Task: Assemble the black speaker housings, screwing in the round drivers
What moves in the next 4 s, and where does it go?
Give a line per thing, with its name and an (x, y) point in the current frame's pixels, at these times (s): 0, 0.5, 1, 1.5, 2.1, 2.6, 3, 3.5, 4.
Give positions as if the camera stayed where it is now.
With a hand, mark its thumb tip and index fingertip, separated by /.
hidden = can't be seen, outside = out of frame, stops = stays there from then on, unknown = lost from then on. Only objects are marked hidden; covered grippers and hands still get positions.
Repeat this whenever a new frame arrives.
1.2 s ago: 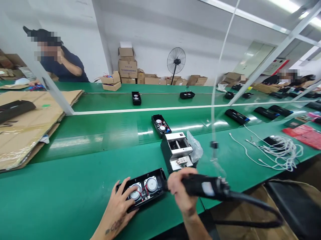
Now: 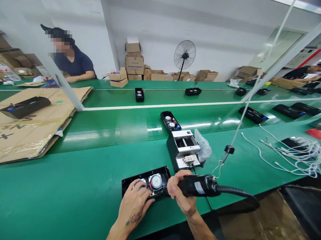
black electric screwdriver: (193, 186) (201, 189) (210, 193) (226, 203) (227, 206) (221, 202) (221, 204) (221, 205) (221, 201)
left hand: (152, 194)/(152, 195) (153, 195)/(152, 195) (151, 192)/(155, 193) (160, 184)/(160, 190) (161, 182)/(162, 187) (162, 208)/(160, 210) (160, 200)/(159, 206) (162, 204)/(159, 207) unknown

